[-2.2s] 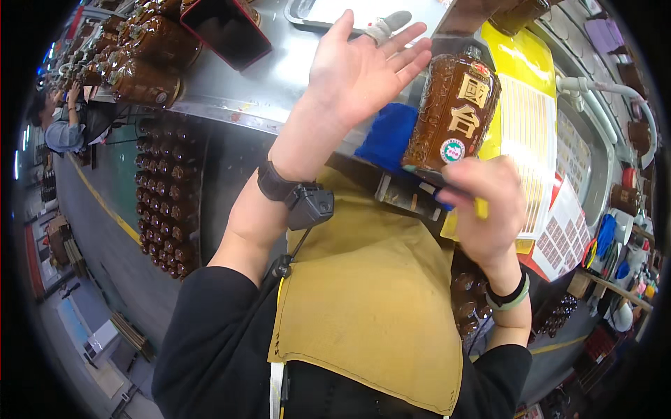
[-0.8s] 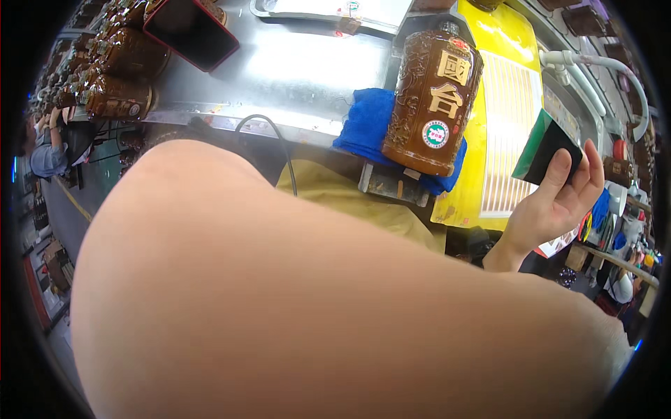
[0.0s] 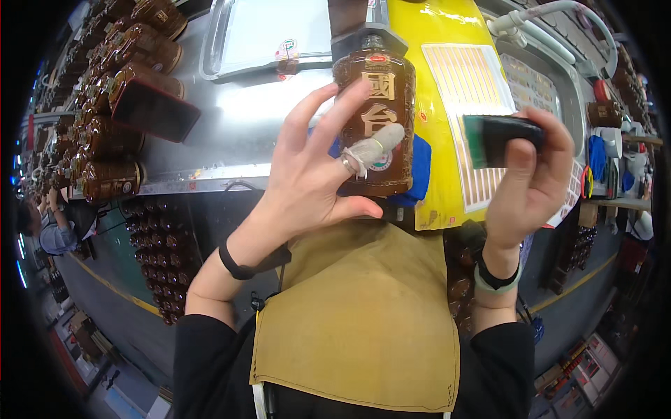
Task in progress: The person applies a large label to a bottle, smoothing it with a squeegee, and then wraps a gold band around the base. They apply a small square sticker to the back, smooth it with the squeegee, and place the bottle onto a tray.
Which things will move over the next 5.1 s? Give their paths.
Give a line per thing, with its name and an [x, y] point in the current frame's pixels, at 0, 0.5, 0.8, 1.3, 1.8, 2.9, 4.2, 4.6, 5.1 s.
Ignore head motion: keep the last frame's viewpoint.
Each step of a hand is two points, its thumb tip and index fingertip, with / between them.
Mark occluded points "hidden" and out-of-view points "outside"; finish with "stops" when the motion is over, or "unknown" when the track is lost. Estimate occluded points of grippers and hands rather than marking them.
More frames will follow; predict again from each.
black squeegee with green edge: [501, 141] [507, 146] [495, 140] [468, 169] [515, 172] [503, 73] [443, 213] [449, 198] [448, 196]
gold band strip: hidden hidden hidden hidden hidden hidden [383, 207] [383, 188] [382, 189]
left hand: [388, 213]/[387, 130] [380, 228]/[392, 150] [377, 187]/[370, 110] [366, 175]/[359, 99] [350, 191]/[355, 122] [316, 143]/[328, 96] [361, 201]/[364, 159] [347, 185]/[340, 155] [349, 184]/[339, 151]
right hand: [502, 142]/[515, 112] [522, 142]/[531, 121] [508, 133]/[513, 113] [440, 160]/[446, 143] [501, 162]/[508, 163] [489, 77]/[503, 76] [405, 212]/[409, 206] [413, 189]/[425, 187] [411, 186]/[424, 187]

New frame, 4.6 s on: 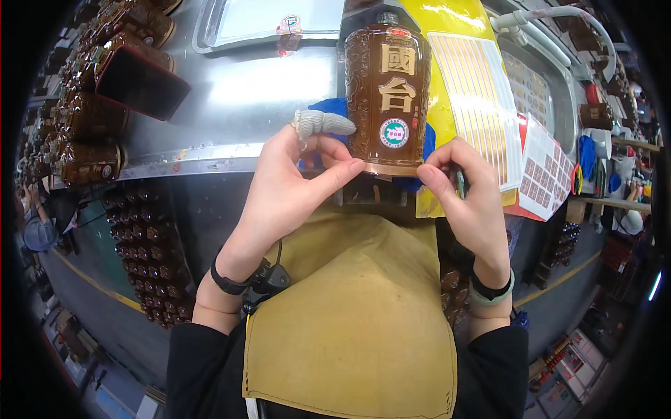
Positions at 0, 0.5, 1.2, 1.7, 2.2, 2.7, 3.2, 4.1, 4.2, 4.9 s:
black squeegee with green edge: [458, 182] [457, 181] [455, 180] [455, 180] [456, 180] [466, 175] [428, 200] [451, 173] [451, 173] [442, 178]
left hand: [351, 166]/[344, 133] [355, 165]/[344, 129] [356, 166]/[343, 131] [356, 165]/[342, 130] [356, 167]/[343, 132] [354, 167]/[337, 133] [359, 164]/[340, 131] [350, 159]/[339, 132] [350, 158]/[339, 132] [370, 166]/[351, 96]
right hand: [421, 172]/[433, 171] [419, 169]/[431, 171] [419, 169]/[431, 170] [420, 170]/[430, 171] [419, 170]/[431, 171] [460, 153]/[463, 134] [432, 177]/[437, 165] [410, 164]/[434, 155] [410, 164]/[434, 156] [457, 158]/[454, 139]

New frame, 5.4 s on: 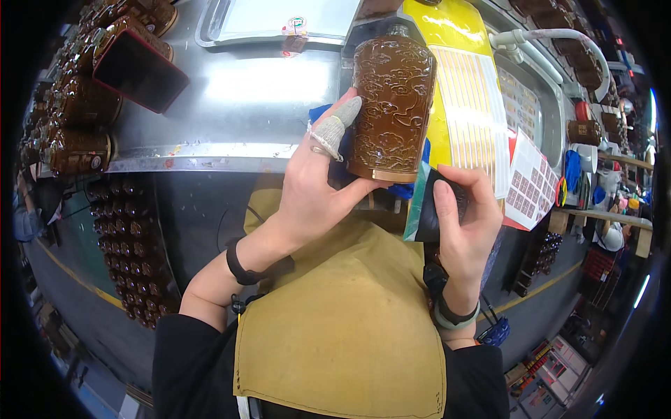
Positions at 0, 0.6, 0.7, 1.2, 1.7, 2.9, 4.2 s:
black squeegee with green edge: [430, 204] [392, 201] [385, 194] [412, 202] [450, 191] [471, 196] [459, 188]
gold band strip: [396, 176] hidden hidden hidden [394, 175] [394, 179] [413, 175]
left hand: [381, 179]/[356, 104] [368, 180]/[355, 112] [366, 180]/[354, 115] [371, 175]/[380, 163] [360, 166]/[372, 160] [347, 172]/[364, 171] [381, 179]/[392, 168]
right hand: [436, 185]/[440, 173] [399, 177]/[403, 165] [389, 173]/[394, 163] [428, 178]/[431, 170] [462, 171]/[461, 159] [432, 189]/[442, 188] [425, 177]/[434, 179]

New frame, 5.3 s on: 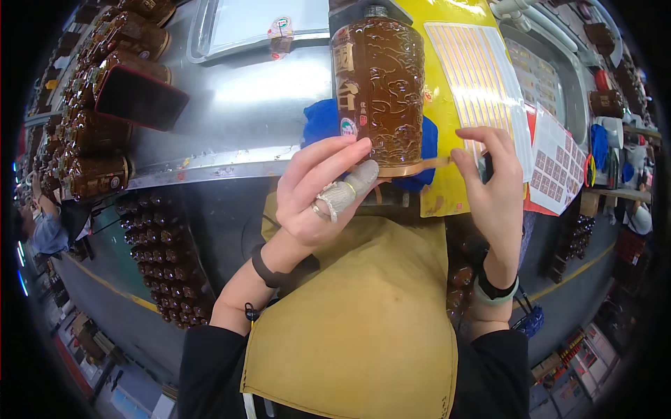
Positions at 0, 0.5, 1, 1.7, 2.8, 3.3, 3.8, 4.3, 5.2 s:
brown glass bottle with gold characters: [380, 92] [379, 94] [379, 94] [380, 94] [380, 94] [379, 94] [374, 93] [375, 95] [351, 82]
black squeegee with green edge: [485, 168] [447, 174] [447, 177] [473, 179] [465, 180] [464, 181] [450, 182] [505, 292] hidden
gold band strip: [398, 170] [393, 172] [390, 172] [387, 171] [391, 170] [383, 170] [379, 169] hidden hidden
right hand: [454, 155]/[465, 145] [400, 170]/[419, 165] [397, 173]/[419, 160] [432, 171]/[444, 162] [427, 167]/[437, 165] [426, 168]/[437, 168] [412, 176]/[425, 172] [476, 330]/[474, 312] [469, 160]/[474, 149]

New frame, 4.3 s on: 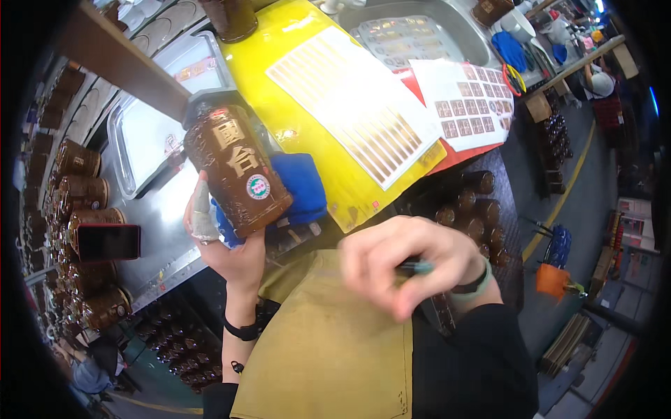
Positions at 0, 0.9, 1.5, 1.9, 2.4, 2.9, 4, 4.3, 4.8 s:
brown glass bottle with gold characters: [236, 168] [225, 166] [194, 177] [194, 181] [223, 170] [233, 171] [238, 166] stops
black squeegee with green edge: [415, 268] hidden hidden hidden hidden [420, 70] [395, 75] [360, 161] [342, 191]
gold band strip: hidden hidden hidden hidden hidden hidden [372, 97] [301, 172] [281, 220]
left hand: [262, 207]/[205, 178] [227, 207]/[194, 184] [197, 225]/[168, 213] [200, 229]/[168, 215] [229, 216]/[196, 195] [241, 217]/[207, 184] [258, 215]/[212, 180] [260, 234]/[199, 175] [254, 237]/[241, 216]
right hand: [392, 320]/[392, 301] [400, 146]/[400, 133] [375, 182]/[374, 171] [344, 194]/[345, 191] [394, 203]/[397, 195] [404, 62]/[390, 51] [365, 78]/[360, 77] [326, 162]/[313, 163] [306, 211]/[309, 205]

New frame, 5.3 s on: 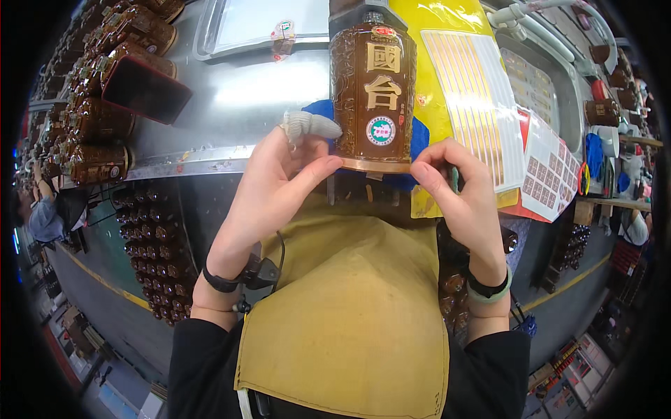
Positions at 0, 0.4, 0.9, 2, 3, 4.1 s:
black squeegee with green edge: [452, 178] [449, 178] [448, 178] [448, 176] [424, 192] [426, 182]
left hand: [334, 163]/[332, 133] [328, 159]/[330, 131] [340, 164]/[331, 136] [340, 162]/[332, 133] [342, 163]/[332, 133] [353, 168]/[337, 124]
right hand: [414, 170]/[421, 170] [411, 169]/[420, 170] [410, 167]/[419, 169] [408, 169]/[418, 165] [429, 161]/[433, 158] [432, 152]/[431, 152]

